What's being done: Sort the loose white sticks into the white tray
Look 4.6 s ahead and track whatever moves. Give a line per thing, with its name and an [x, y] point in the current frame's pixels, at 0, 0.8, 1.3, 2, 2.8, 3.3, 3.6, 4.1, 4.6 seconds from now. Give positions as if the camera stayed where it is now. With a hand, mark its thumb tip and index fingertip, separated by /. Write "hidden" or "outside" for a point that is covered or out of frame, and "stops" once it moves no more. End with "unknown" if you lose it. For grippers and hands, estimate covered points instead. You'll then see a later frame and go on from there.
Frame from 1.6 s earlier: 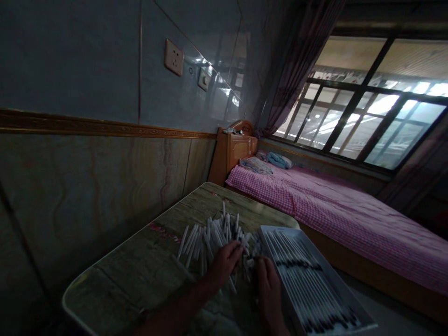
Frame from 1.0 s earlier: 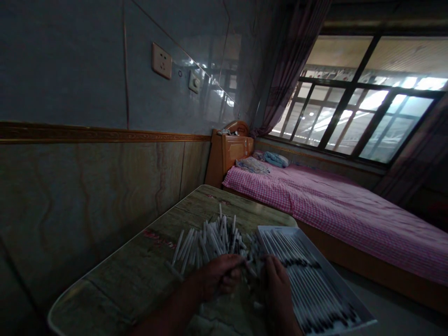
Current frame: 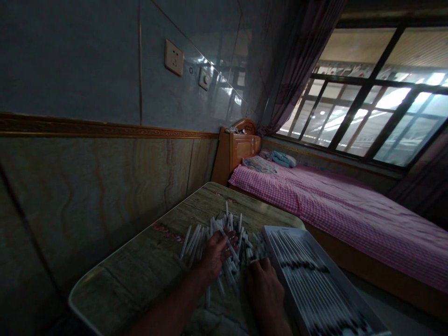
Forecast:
white pen-like stick: [230, 246] [223, 239] [223, 238] [228, 242] [246, 257] [236, 239] [239, 242] [245, 250] [248, 255]
left hand: [230, 236]/[227, 232] [217, 231]/[217, 229] [220, 229]/[217, 229] [225, 231]/[221, 232] [242, 248]/[242, 250] [231, 237]/[230, 237] [235, 240]/[233, 240] [241, 246]/[237, 245] [244, 248]/[239, 248]
right hand: [255, 270]/[251, 271] [257, 267]/[253, 269] [258, 267]/[254, 270] [260, 269]/[256, 273] [280, 263]/[274, 250] [262, 276]/[257, 279] [262, 270]/[259, 273] [263, 262]/[261, 259] [261, 263]/[259, 260]

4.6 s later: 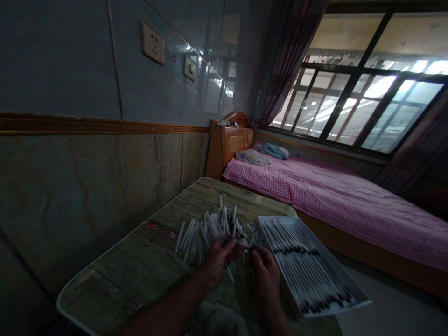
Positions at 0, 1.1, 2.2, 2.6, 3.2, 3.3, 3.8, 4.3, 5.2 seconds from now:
white pen-like stick: [241, 245] [240, 248] [238, 248] [254, 249] [261, 236] [262, 236] [228, 238] [227, 239] [230, 244]
left hand: [237, 239]/[233, 239] [244, 245]/[238, 245] [243, 244]/[237, 244] [244, 248]/[247, 241] [244, 235]/[246, 238] [245, 233]/[247, 234] [217, 223]/[214, 224] [219, 224]/[214, 224] [225, 229]/[220, 224]
right hand: [254, 251]/[253, 249] [259, 260]/[252, 261] [255, 256]/[248, 267] [259, 252]/[253, 262] [265, 248]/[258, 254] [264, 249]/[258, 253] [244, 262]/[237, 251] [243, 263]/[236, 251] [240, 258]/[237, 267]

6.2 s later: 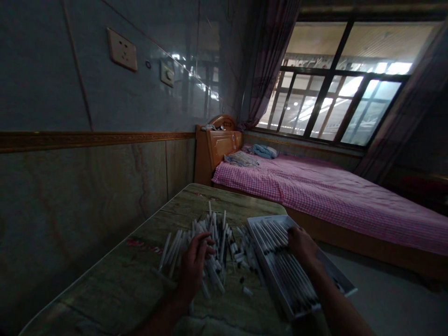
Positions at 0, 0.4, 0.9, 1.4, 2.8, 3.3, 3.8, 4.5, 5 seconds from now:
white pen-like stick: hidden hidden [204, 239] [213, 244] [202, 241] [203, 242] [222, 260] [216, 246] [221, 250]
left hand: [206, 239]/[209, 236] [200, 237]/[203, 235] [202, 238]/[206, 235] [213, 241]/[215, 239] [203, 234]/[200, 238] [205, 235]/[202, 238] [232, 261]/[231, 262] [215, 242]/[212, 243] [219, 245]/[216, 246]
right hand: [289, 232]/[287, 234] [225, 257]/[226, 257] [226, 247]/[227, 245] [228, 244]/[229, 246] [234, 265]/[230, 267] [231, 269]/[226, 269] [234, 263]/[237, 244] [248, 278]/[242, 279] [236, 261]/[234, 257]

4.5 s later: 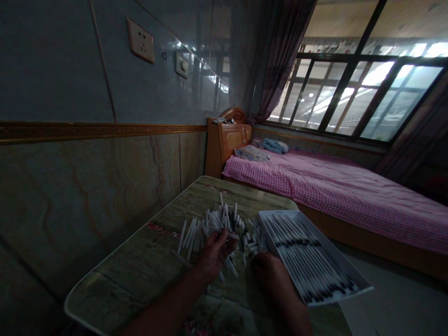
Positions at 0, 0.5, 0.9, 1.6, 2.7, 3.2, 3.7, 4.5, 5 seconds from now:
white pen-like stick: [230, 235] [235, 239] [237, 242] [237, 243] [236, 244] [235, 244] [236, 246] [235, 246] [213, 227]
left hand: [229, 232]/[225, 232] [233, 235]/[230, 235] [236, 237]/[231, 238] [237, 239]/[231, 239] [238, 241]/[233, 242] [239, 241]/[234, 241] [240, 243]/[235, 242] [241, 243]/[235, 244] [219, 224]/[219, 231]
right hand: [260, 267]/[254, 268] [250, 251]/[247, 247] [249, 250]/[247, 248] [249, 252]/[247, 250] [250, 252]/[245, 260] [249, 252]/[246, 261] [250, 255]/[245, 262] [248, 257]/[242, 260] [245, 257]/[240, 247]

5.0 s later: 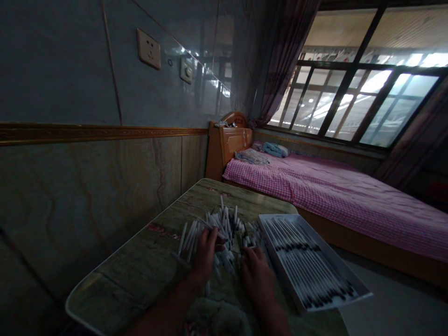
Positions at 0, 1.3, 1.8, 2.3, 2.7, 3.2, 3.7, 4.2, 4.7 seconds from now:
white pen-like stick: [214, 230] [244, 246] [244, 246] [243, 248] [241, 252] [247, 241] [262, 237] [306, 226] [299, 226]
left hand: [219, 227]/[219, 233] [234, 246]/[236, 246] [233, 247]/[235, 246] [233, 249]/[235, 248] [232, 251]/[234, 252] [234, 246]/[237, 245] [239, 251]/[240, 236] [232, 247]/[234, 236] [228, 242]/[230, 235]
right hand: [245, 260]/[240, 250] [258, 248]/[255, 245] [259, 250]/[255, 246] [257, 252]/[253, 248] [253, 253]/[249, 253] [253, 246]/[252, 240] [262, 240]/[259, 244] [308, 231]/[306, 234] [300, 227]/[299, 229]

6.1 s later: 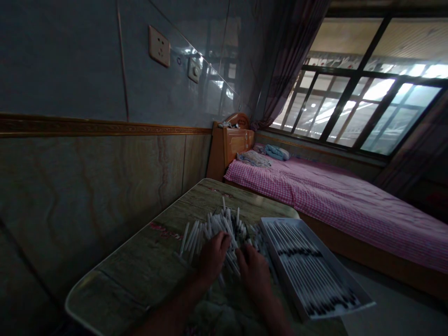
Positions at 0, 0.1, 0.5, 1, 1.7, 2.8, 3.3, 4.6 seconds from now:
white pen-like stick: [232, 239] [232, 245] [223, 234] [221, 234] [215, 232] [223, 232] [220, 228] [231, 238]
left hand: [229, 237]/[231, 242] [232, 238]/[231, 246] [230, 234]/[230, 240] [229, 234]/[227, 236] [214, 226]/[213, 229] [220, 226]/[220, 229] [218, 225]/[218, 227] [231, 235]/[226, 235]
right hand: [238, 251]/[238, 259] [237, 255]/[237, 261] [249, 259]/[251, 262] [254, 259]/[253, 264] [249, 259]/[242, 254] [264, 249]/[257, 243] [249, 237]/[245, 238] [242, 241]/[242, 239]

